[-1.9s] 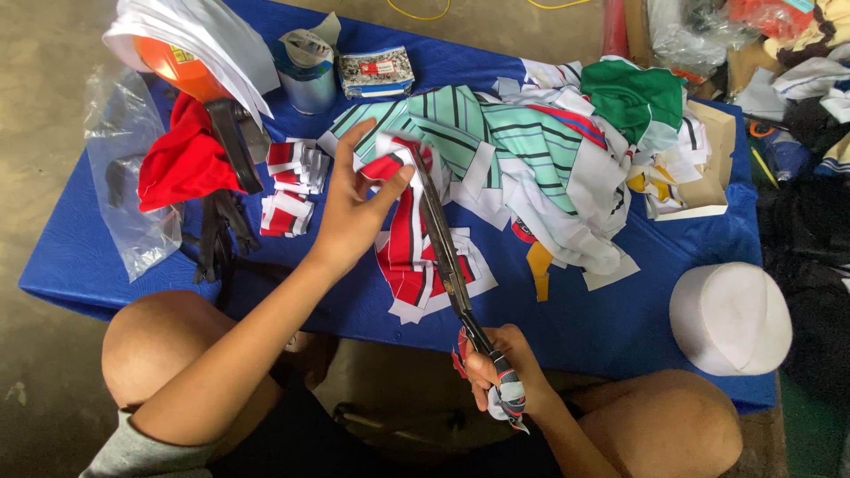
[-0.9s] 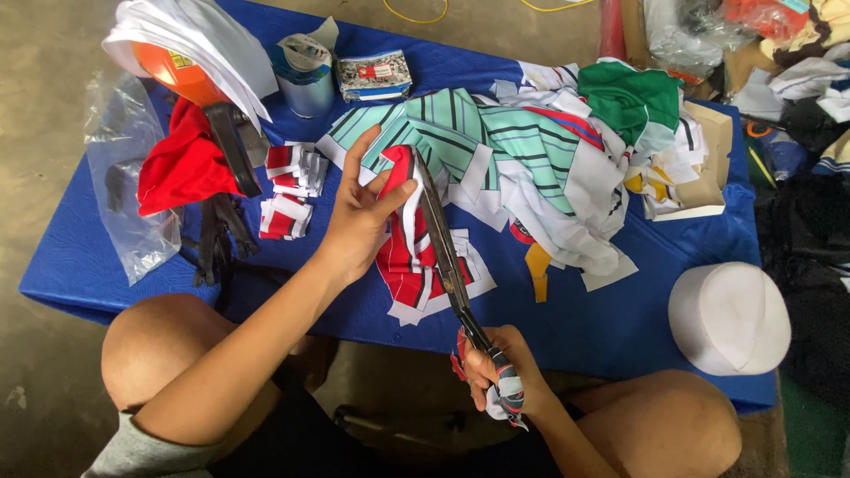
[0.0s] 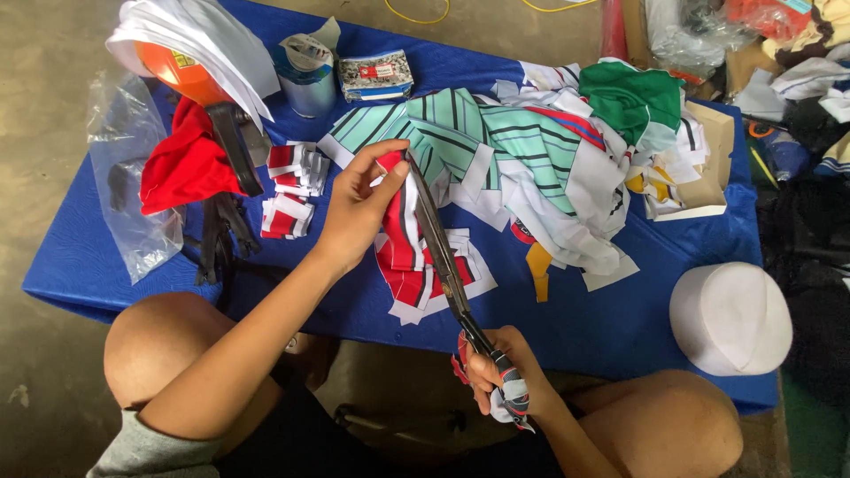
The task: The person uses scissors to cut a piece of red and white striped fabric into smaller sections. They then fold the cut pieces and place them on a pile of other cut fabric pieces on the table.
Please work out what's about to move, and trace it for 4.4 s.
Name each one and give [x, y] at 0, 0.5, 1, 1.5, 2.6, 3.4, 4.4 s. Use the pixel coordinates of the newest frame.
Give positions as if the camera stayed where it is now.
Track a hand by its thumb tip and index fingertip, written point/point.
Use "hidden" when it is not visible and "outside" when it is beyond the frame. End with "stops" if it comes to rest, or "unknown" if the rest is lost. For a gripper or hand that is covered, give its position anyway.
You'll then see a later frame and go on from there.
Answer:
red and white striped fabric strip: [405, 226] [411, 219] [412, 192] [418, 198] [421, 200] [416, 220] [423, 204]
left hand: [402, 168]/[407, 145] [422, 190]/[418, 141] [427, 200]/[409, 129] [437, 212]/[416, 135] [442, 222]/[417, 133] [420, 191]/[404, 129] [443, 220]/[419, 135]
right hand: [460, 362]/[476, 373] [515, 364]/[485, 378] [493, 353]/[483, 379] [488, 345]/[478, 375] [496, 349]/[490, 387] [494, 348]/[487, 389] [475, 371]/[485, 379]

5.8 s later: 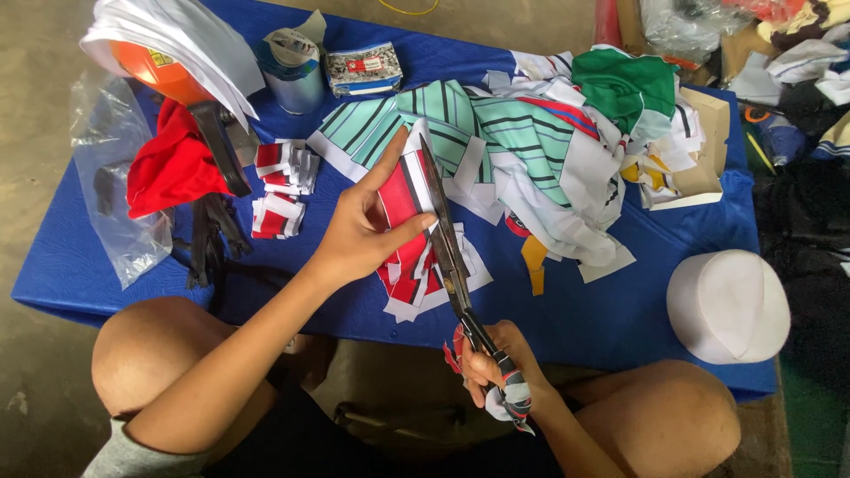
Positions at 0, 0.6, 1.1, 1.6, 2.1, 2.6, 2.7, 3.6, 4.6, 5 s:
red and white striped fabric strip: [408, 203] [414, 207] [413, 206] [413, 208] [411, 209] [412, 211] [413, 210] [410, 214] [402, 229] [414, 237]
left hand: [430, 221]/[402, 130] [437, 228]/[405, 133] [437, 226]/[405, 131] [436, 227]/[405, 131] [436, 232]/[404, 132] [436, 234]/[401, 130] [437, 234]/[402, 131] [434, 238]/[405, 132] [417, 198]/[399, 126] [417, 201]/[401, 140]
right hand: [457, 354]/[481, 376] [453, 355]/[477, 374] [463, 355]/[468, 365] [455, 354]/[466, 365] [455, 353]/[478, 373] [460, 353]/[470, 365] [461, 353]/[470, 365] [456, 351]/[467, 365] [453, 359]/[477, 374] [481, 346]/[477, 372]

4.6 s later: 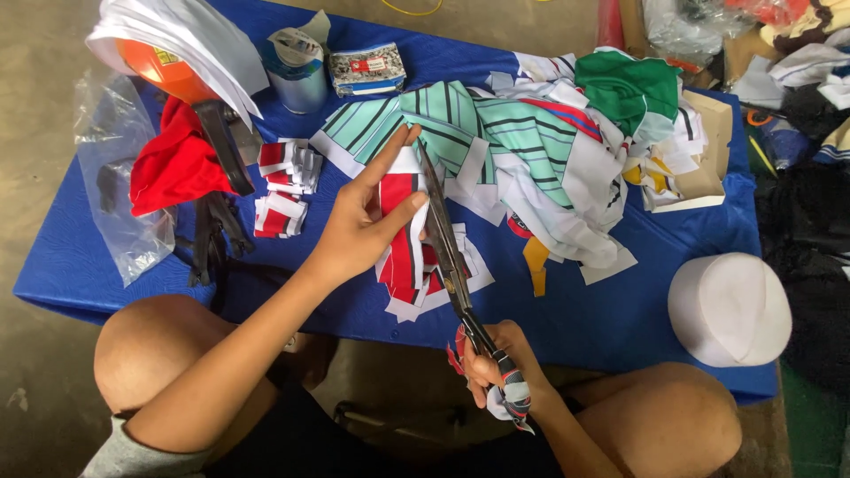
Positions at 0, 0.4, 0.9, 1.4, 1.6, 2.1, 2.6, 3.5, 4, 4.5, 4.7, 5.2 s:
red and white striped fabric strip: [405, 228] [417, 236] [422, 241] [417, 243] stops
left hand: [420, 198]/[403, 125] [421, 200]/[405, 140] [421, 206]/[432, 167] [426, 199]/[420, 184] [426, 201]/[420, 185] [423, 198]/[413, 171] [425, 198]/[414, 173] [426, 201]/[418, 173] [426, 200]/[421, 173] [424, 198]/[420, 172] [424, 198]/[413, 161] [421, 193]/[426, 175]
right hand: [454, 358]/[478, 374] [482, 346]/[478, 372] [490, 359]/[474, 367] [474, 345]/[470, 366] [476, 343]/[477, 373] [464, 353]/[471, 368] [472, 344]/[483, 367] [463, 351]/[470, 366] stops

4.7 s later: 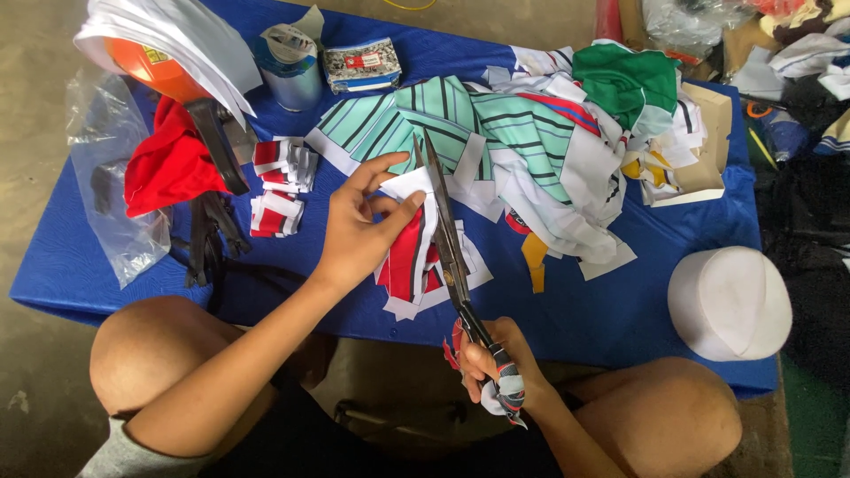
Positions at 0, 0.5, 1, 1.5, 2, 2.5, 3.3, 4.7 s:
large black scissors with cloth-wrapped handles: [454, 272] [453, 273] [450, 275] [449, 278] [455, 274] [485, 266] [539, 202] [545, 206]
red and white striped fabric strip: [409, 239] [409, 240] [406, 242] [405, 244] [409, 247] [396, 243] [410, 238] [427, 260]
left hand: [419, 197]/[408, 159] [416, 192]/[421, 173] [417, 191]/[424, 187] [418, 195]/[422, 197] [427, 210]/[435, 206] [409, 185]/[411, 188] [425, 204]/[427, 208] [441, 250]/[449, 219]
right hand: [458, 346]/[475, 367] [458, 350]/[473, 368] [457, 351]/[474, 371] [456, 353]/[473, 373] [490, 342]/[486, 382] [465, 307]/[486, 335] [514, 244]/[524, 231] [454, 264]/[458, 259]

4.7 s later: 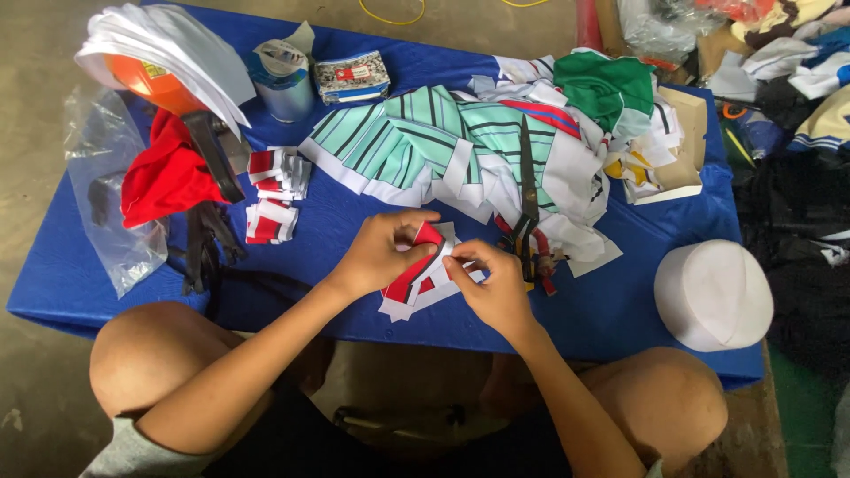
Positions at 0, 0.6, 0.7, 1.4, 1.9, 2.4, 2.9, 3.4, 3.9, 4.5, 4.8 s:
red and white striped fabric strip: [418, 259] [431, 257] [445, 242] [454, 241] [464, 237] [431, 255] [441, 253] [453, 254] [459, 261] [455, 260] [446, 260]
left hand: [431, 249]/[438, 219] [448, 246]/[448, 227] [451, 253]/[451, 246] [443, 258]/[447, 258] [444, 266]/[452, 259] [442, 253]/[446, 243] [456, 262]/[452, 208] [453, 270]/[455, 241] [455, 261]/[454, 252] [461, 265]/[467, 260] [441, 254]/[453, 261]
right hand: [444, 262]/[448, 257] [452, 255]/[452, 248] [461, 248]/[459, 245] [469, 242]/[471, 233] [485, 230]/[489, 223] [438, 266]/[446, 244] [452, 268]/[451, 260] [477, 249]/[479, 245] [477, 241]/[479, 239] [478, 239]/[478, 240] [471, 242]/[473, 243]

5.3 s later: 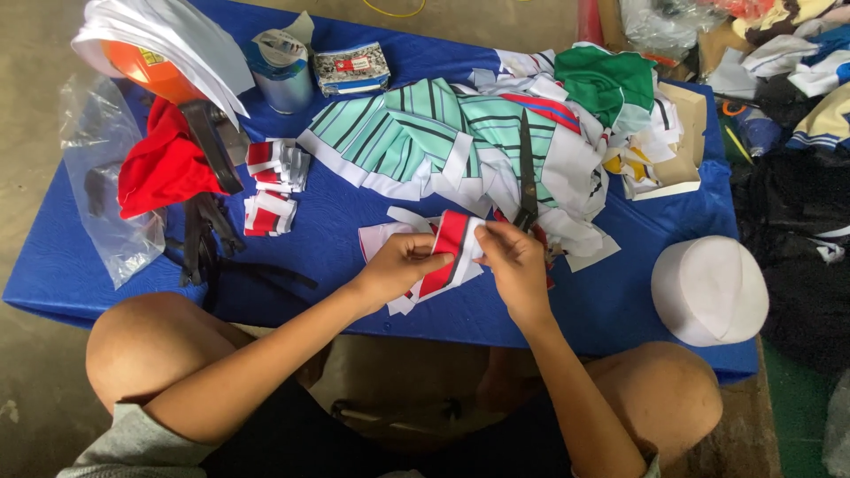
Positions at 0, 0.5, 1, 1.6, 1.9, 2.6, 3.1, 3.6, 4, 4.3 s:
red and white striped fabric strip: [449, 250] [425, 254] [426, 254] [426, 257] [446, 254] [450, 253] [441, 253] [437, 248] [426, 231] [425, 230]
left hand: [452, 258]/[458, 252] [439, 232]/[434, 227] [441, 238]/[434, 230] [440, 240]/[430, 235] [438, 219]/[461, 232] [446, 245]/[455, 249] [454, 250]/[453, 242] [445, 233]/[448, 237] [430, 210]/[436, 210] [420, 207]/[430, 204]
right hand: [476, 229]/[474, 228] [440, 262]/[439, 240] [441, 257]/[439, 241] [451, 255]/[445, 247] [469, 250]/[466, 240] [471, 237]/[464, 242] [469, 234]/[455, 234] [445, 257]/[443, 240] [449, 252]/[440, 246] [447, 250]/[448, 248]

